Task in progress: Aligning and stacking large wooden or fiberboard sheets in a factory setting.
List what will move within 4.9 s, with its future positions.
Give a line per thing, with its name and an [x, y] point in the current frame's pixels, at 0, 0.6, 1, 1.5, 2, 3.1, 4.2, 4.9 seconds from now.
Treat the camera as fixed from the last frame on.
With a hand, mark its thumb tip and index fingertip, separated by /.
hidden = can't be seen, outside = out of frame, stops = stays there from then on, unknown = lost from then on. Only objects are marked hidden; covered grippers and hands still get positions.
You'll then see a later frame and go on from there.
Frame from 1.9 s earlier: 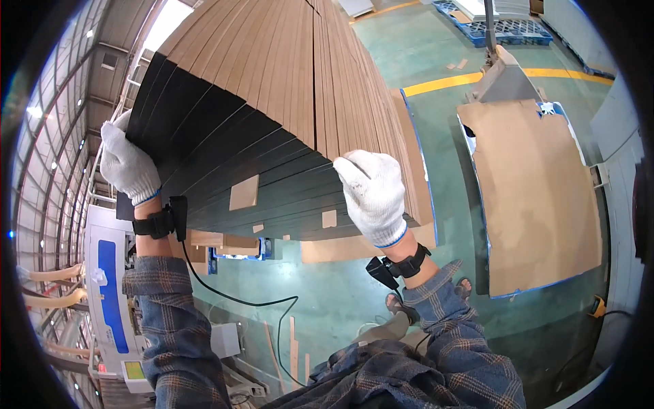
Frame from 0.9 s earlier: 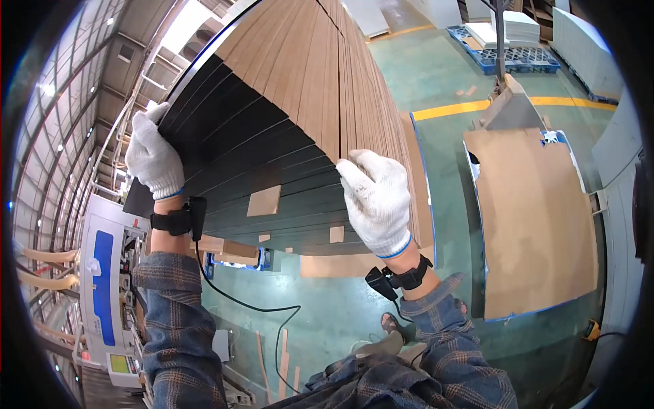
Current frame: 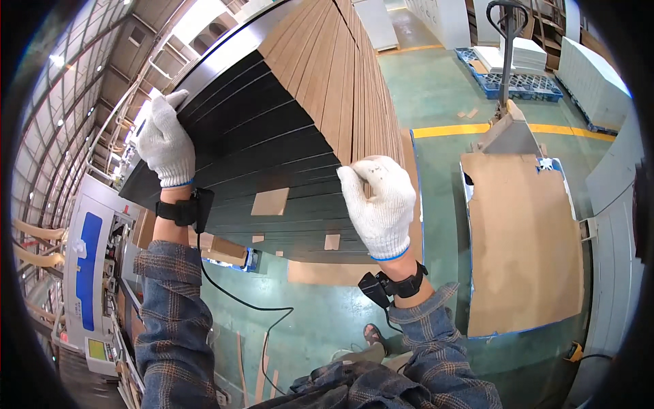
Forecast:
left hand: [157, 98]/[180, 93] [171, 97]/[189, 95] [178, 97]/[194, 97] [182, 94]/[196, 95] [185, 92]/[198, 93] unknown
right hand: [343, 173]/[352, 173] [344, 169]/[346, 158] [346, 151]/[356, 155] [347, 147]/[338, 126] [338, 117]/[350, 123] [309, 88]/[325, 97] [304, 90]/[290, 54] [294, 94]/[285, 61]

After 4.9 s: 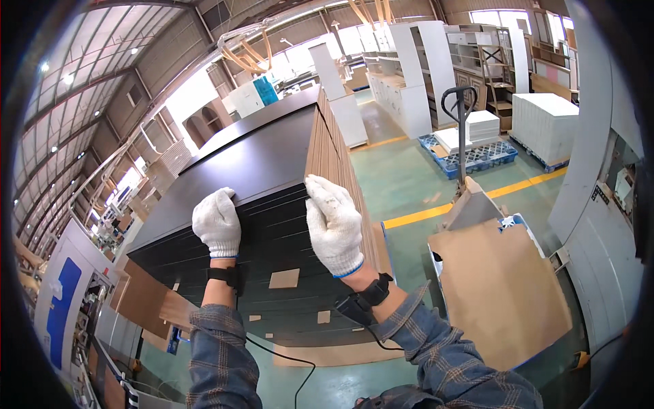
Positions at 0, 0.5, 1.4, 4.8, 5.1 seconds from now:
right hand: [311, 203]/[308, 182] [309, 203]/[306, 183] [309, 201]/[308, 182] outside outside

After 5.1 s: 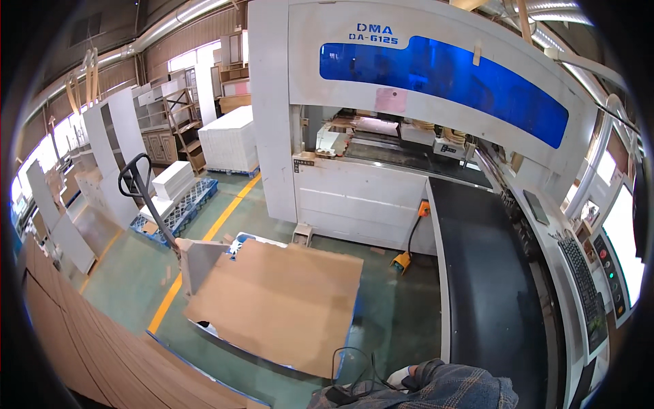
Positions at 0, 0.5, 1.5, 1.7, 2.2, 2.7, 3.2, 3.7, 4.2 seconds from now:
right hand: [387, 394]/[385, 399] [424, 389]/[423, 394] [363, 390]/[363, 391] [328, 375]/[329, 375] [285, 360]/[287, 358] [285, 339]/[286, 338] [240, 330]/[242, 330] [203, 349]/[206, 349] [209, 351]/[210, 355]

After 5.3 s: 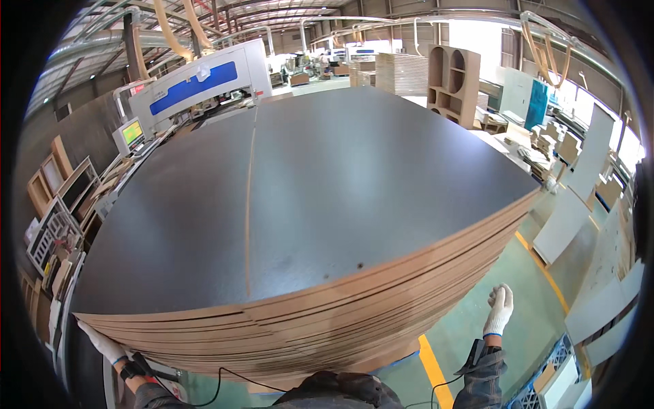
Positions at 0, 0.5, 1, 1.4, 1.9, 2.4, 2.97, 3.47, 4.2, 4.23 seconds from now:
left hand: [80, 322]/[85, 313] [210, 315]/[222, 313] [381, 361]/[376, 363] [403, 341]/[395, 345] [425, 352]/[418, 354] [438, 282]/[435, 285] [412, 98]/[421, 77] [399, 99]/[403, 76] [408, 110]/[403, 109] [409, 110]/[404, 109]
right hand: [500, 291]/[500, 286] [468, 300]/[463, 298] [507, 345]/[505, 347] [509, 311]/[507, 313] [493, 255]/[489, 257] [474, 221]/[469, 224] [432, 205]/[427, 210] [411, 202]/[410, 207] [392, 202]/[392, 206] [393, 203]/[393, 207]

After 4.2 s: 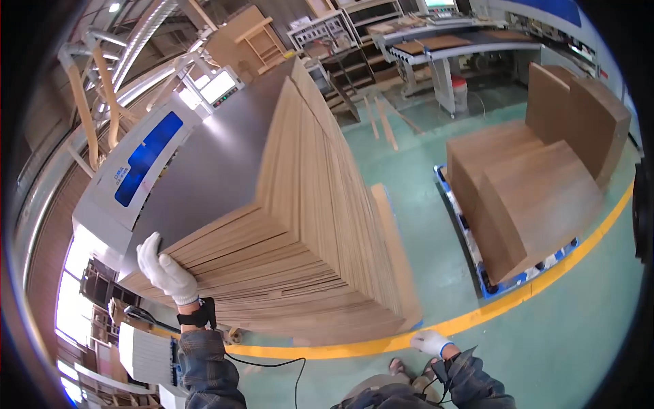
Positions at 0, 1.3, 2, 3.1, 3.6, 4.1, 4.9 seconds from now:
left hand: [164, 252]/[157, 233] [403, 371]/[401, 369] [411, 374]/[408, 370] stops
right hand: [409, 342]/[412, 343] [412, 318]/[417, 308] [409, 317]/[412, 305] [409, 314]/[410, 307] [412, 314]/[417, 303] [410, 315]/[412, 306] [410, 307]/[411, 309]

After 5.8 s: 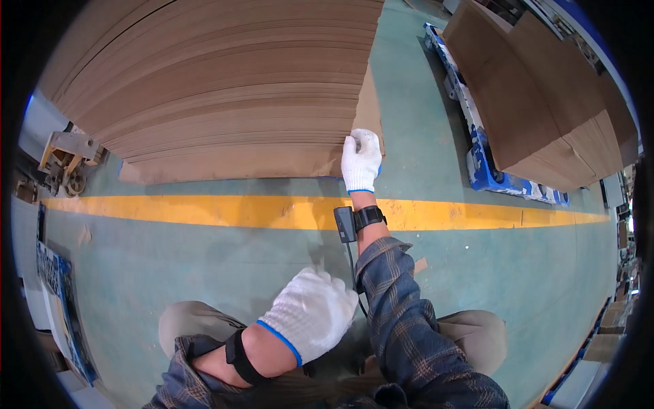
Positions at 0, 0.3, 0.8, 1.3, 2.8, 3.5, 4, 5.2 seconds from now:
left hand: [345, 317]/[335, 306] [345, 318]/[335, 305] [347, 316]/[337, 304] [345, 316]/[335, 303] [340, 311]/[331, 301] [340, 309]/[330, 298] [338, 309]/[328, 300] [333, 307]/[325, 294]
right hand: [349, 138]/[351, 134] [351, 132]/[353, 135] [352, 131]/[359, 124] [353, 127]/[353, 123] [350, 109]/[354, 111] [352, 104]/[364, 97] [355, 101]/[360, 93] [355, 87]/[366, 73]

